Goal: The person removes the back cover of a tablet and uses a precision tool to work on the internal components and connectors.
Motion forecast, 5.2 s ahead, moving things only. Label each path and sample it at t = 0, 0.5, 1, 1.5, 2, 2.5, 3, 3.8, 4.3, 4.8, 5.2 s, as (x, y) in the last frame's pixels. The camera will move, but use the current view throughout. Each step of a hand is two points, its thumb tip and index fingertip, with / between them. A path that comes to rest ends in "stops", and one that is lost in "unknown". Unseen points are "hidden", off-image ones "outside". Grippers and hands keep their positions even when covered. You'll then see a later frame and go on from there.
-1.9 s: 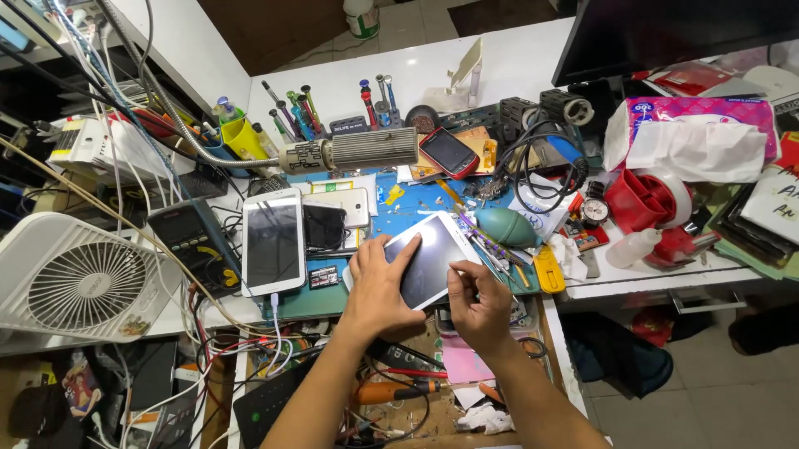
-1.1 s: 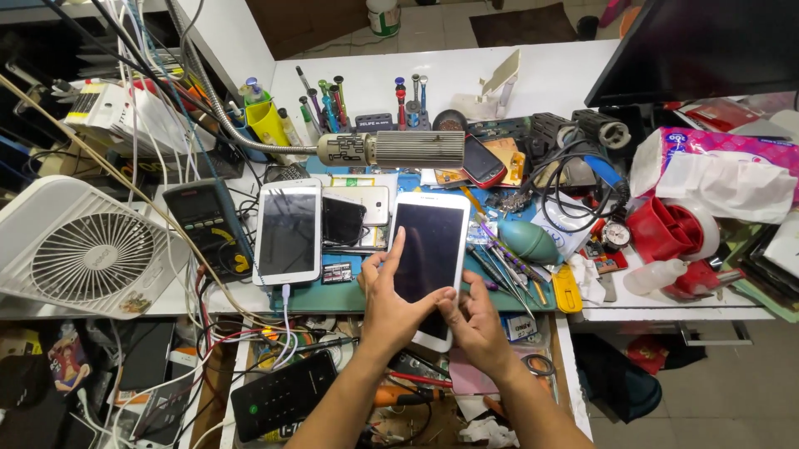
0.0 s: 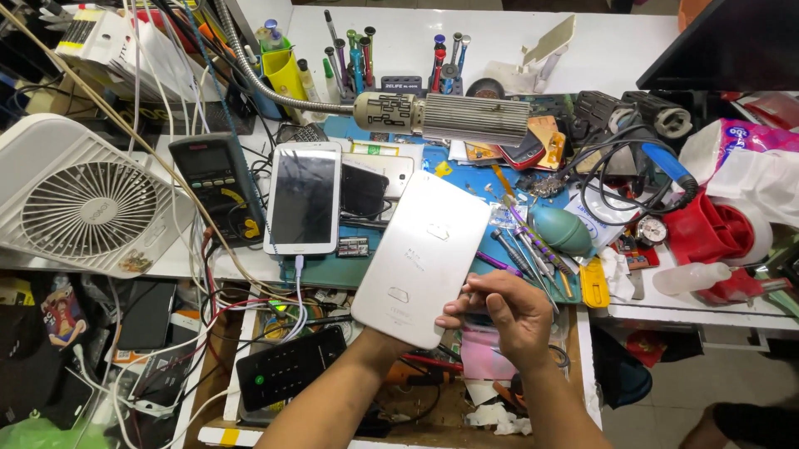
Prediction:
white Samsung tablet: (422, 258) (424, 259) (455, 255) (450, 260) (457, 268) (458, 271) (462, 275) (461, 281) (459, 281) (457, 279) (445, 274)
white tablet back cover: (422, 258) (426, 259) hidden hidden hidden hidden hidden hidden hidden (464, 282) (457, 279)
left hand: (423, 260)/(454, 245) (399, 276)/(457, 270) (452, 284)/(423, 229) (444, 316)/(454, 233) (467, 329)/(453, 233) (467, 341)/(450, 230) (473, 352)/(452, 235) (469, 326)/(454, 237) (469, 322)/(453, 236) (460, 314)/(452, 236) (445, 304)/(456, 238)
right hand: (491, 296)/(471, 286) (497, 293)/(473, 284) (477, 305)/(470, 274) (450, 324)/(453, 271) (461, 311)/(462, 261) (464, 309)/(467, 255) (476, 314)/(474, 248) (463, 331)/(473, 244) (460, 357)/(467, 252) (462, 365)/(473, 266) (460, 360)/(476, 259)

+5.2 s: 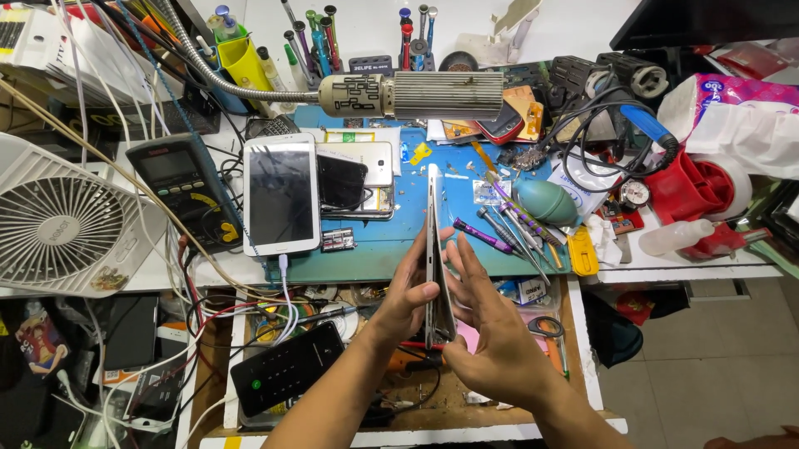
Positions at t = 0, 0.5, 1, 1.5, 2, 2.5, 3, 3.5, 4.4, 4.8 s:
white Samsung tablet: (432, 256) (446, 266) (447, 266) (450, 267) (425, 255) (395, 237) (390, 233) (388, 232) (315, 219) (333, 220)
white tablet back cover: (444, 259) (453, 266) (456, 265) (469, 267) (468, 250) (488, 234) (489, 232) (491, 232) (428, 177) (390, 162)
left hand: (434, 286)/(440, 218) (455, 301)/(438, 217) (459, 313)/(436, 220) (465, 320)/(437, 221) (430, 283)/(443, 220) (350, 251)/(401, 219) (330, 241)/(393, 209) (328, 239)/(397, 204) (255, 219)/(358, 167) (264, 230)/(342, 177)
right hand: (455, 341)/(461, 237) (465, 272)/(476, 189) (459, 242)/(451, 171) (478, 223)/(461, 179) (484, 213)/(496, 159) (506, 242)/(537, 180) (515, 241)/(543, 180) (516, 238)/(544, 180) (460, 169)/(473, 134) (413, 154)/(423, 135)

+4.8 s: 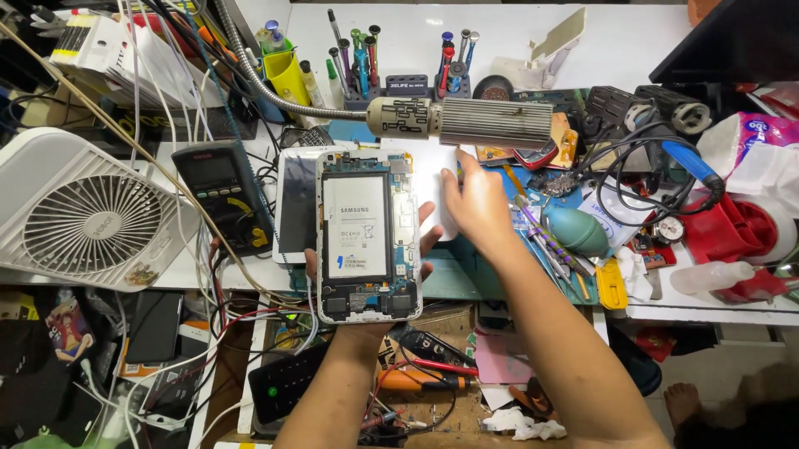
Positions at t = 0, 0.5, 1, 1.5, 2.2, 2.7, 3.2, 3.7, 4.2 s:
white Samsung tablet: (368, 236) (423, 257) (464, 309) (469, 251) (457, 264) (459, 267) (453, 276) (430, 263) (449, 271)
left hand: (302, 242)/(380, 194) (361, 239)/(453, 225) (373, 242)/(465, 248) (384, 252)/(454, 251) (444, 256)/(447, 254) (447, 258)/(452, 262) (446, 258)/(444, 251) (409, 236)/(411, 234) (439, 251)/(439, 246)
right hand: (447, 174)/(458, 155) (537, 391)/(524, 363) (543, 266)/(547, 214) (497, 289)/(521, 222) (484, 313)/(497, 238) (487, 315)/(494, 246) (481, 325)/(483, 250) (569, 247)/(569, 242) (545, 267)/(546, 265)

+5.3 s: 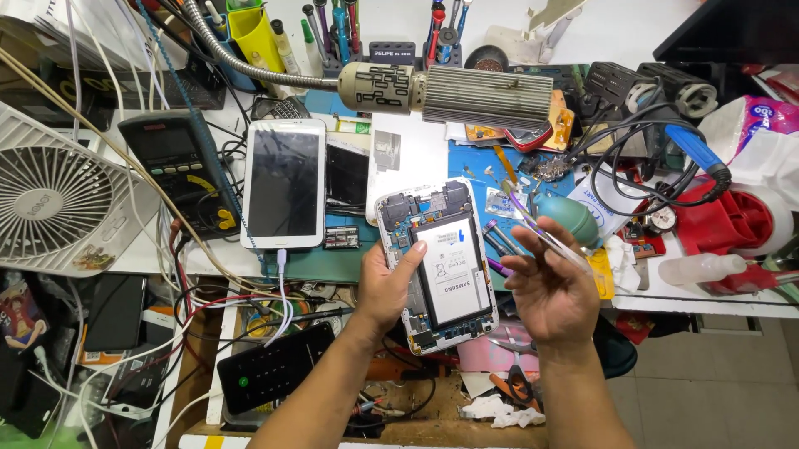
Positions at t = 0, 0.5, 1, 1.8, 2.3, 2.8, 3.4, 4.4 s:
white Samsung tablet: (437, 266) (450, 275) stops
metal tweezers: (552, 243) (553, 268) (542, 281) (550, 293) (555, 259) (509, 273) (503, 271) (550, 298)
left hand: (427, 243)/(430, 245) (442, 250)/(442, 253) stops
right hand: (550, 255)/(543, 221) (526, 260)/(534, 255) (511, 266)/(513, 248) (521, 263)/(519, 257) (516, 256)/(522, 224) (476, 258)/(484, 259) (474, 253)/(478, 256) (512, 258)/(525, 260)

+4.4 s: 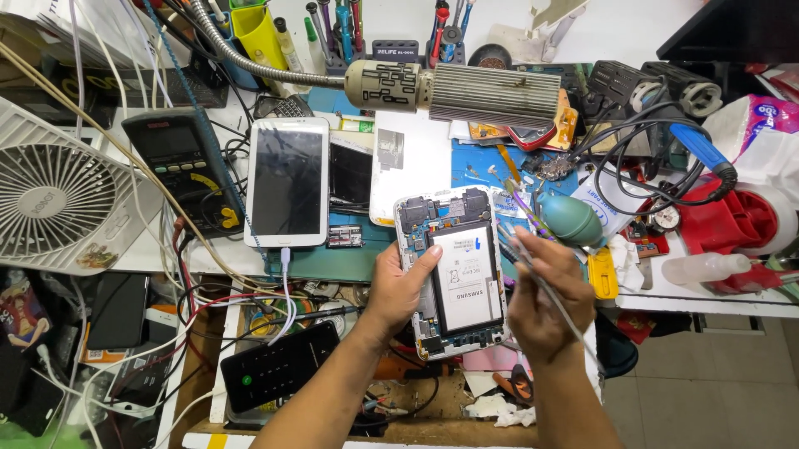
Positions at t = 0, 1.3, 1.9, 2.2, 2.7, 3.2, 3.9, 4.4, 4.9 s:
white Samsung tablet: (452, 272) (461, 285) (406, 247) (363, 224) (365, 220) (365, 221) (383, 240) (426, 328) (418, 315)
metal tweezers: (552, 297) (536, 245) hidden hidden hidden hidden hidden hidden hidden
purple precision screwdriver: hidden hidden (497, 274) (478, 264) (489, 248) (497, 241) (509, 232) (491, 229) hidden
silver screwdriver with black cap: hidden hidden (500, 249) (500, 249) hidden hidden (517, 229) hidden hidden
left hand: (442, 248)/(441, 250) (457, 263)/(445, 280) (382, 214)/(389, 224) (327, 212)/(329, 199) (347, 223)/(343, 210) (352, 220)/(347, 209) (353, 234)/(346, 215) (398, 324)/(397, 316) (391, 321)/(388, 326)
right hand: (514, 257)/(526, 258) (463, 245)/(458, 246) (524, 252)/(522, 240) (494, 277)/(484, 268) (487, 238)/(487, 236) (462, 220)/(467, 222) (521, 249)/(519, 247) (483, 244)/(492, 242) (416, 223)/(431, 233)

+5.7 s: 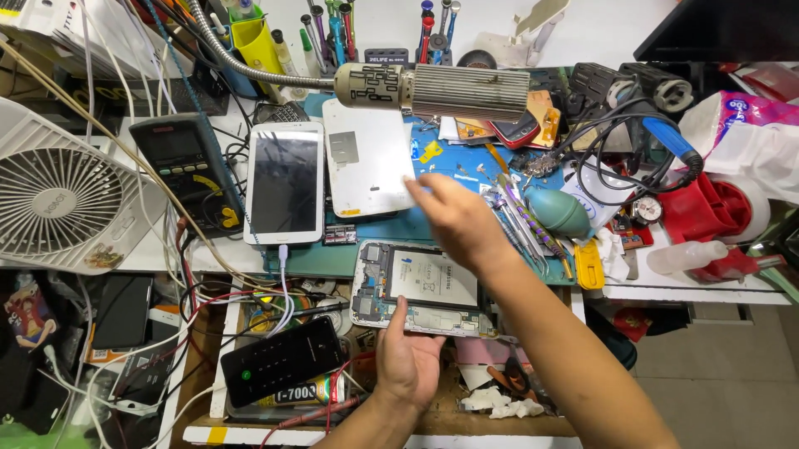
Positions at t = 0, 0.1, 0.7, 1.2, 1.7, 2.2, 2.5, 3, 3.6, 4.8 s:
white Samsung tablet: (427, 289) (427, 289) (432, 282) (435, 271) stops
left hand: (405, 297)/(401, 311) (405, 297)/(404, 305) (408, 294)/(411, 306) (409, 282)/(417, 289) (423, 313)/(424, 315) (445, 368)/(455, 350) (393, 308)/(388, 287) (392, 290)/(392, 281) stops
right hand: (436, 197)/(410, 179) (472, 206)/(456, 187) (478, 228)/(476, 211) (475, 227)/(472, 203) (483, 226)/(462, 204) (480, 225)/(462, 200) (478, 229)/(458, 210) (437, 240)/(427, 230) (412, 268)/(408, 263) (411, 267)/(408, 268)

